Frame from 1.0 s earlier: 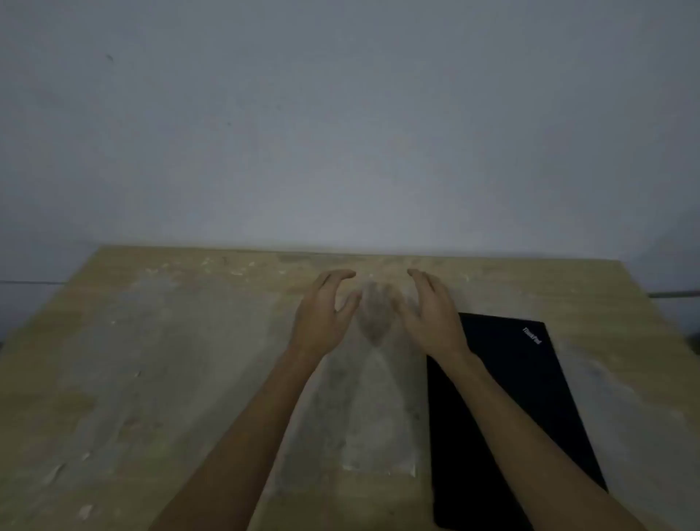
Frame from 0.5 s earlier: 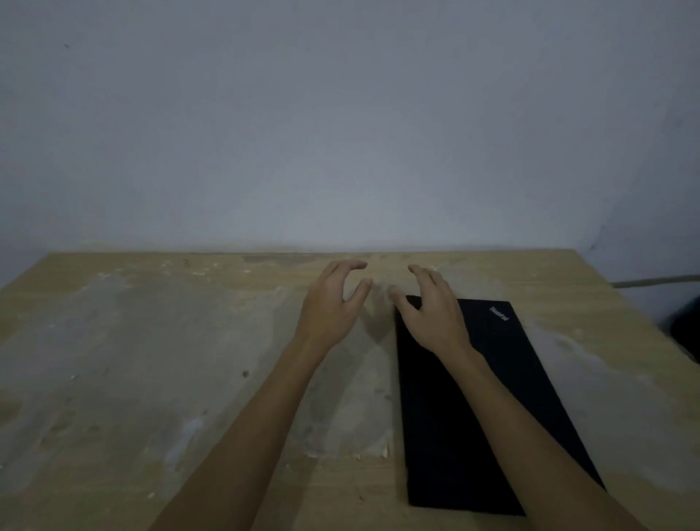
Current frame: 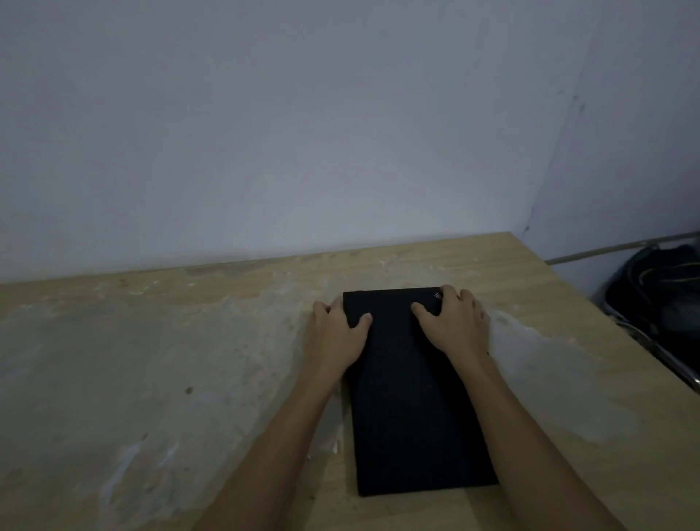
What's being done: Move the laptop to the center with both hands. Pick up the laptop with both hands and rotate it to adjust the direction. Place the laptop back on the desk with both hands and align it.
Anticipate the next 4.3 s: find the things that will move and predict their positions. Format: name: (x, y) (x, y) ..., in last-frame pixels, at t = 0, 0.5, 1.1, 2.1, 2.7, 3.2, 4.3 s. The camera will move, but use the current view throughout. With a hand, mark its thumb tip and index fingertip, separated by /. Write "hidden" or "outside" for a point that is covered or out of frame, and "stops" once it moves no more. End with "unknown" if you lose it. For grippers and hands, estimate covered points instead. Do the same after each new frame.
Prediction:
black ThinkPad laptop: (418, 380) (416, 375) (351, 352) (302, 293) (276, 290) (276, 318) (287, 300)
left hand: (369, 310)/(345, 303) (376, 302)/(362, 293) (297, 273)/(302, 260) (221, 266)/(205, 264) (185, 268)/(180, 273) (192, 274)/(193, 275) (213, 304)/(209, 295)
right hand: (416, 303)/(440, 296) (419, 291)/(443, 279) (377, 266)/(399, 252) (390, 269)/(383, 272) (361, 264)/(362, 261) (342, 273)/(337, 282) (343, 291)/(352, 278)

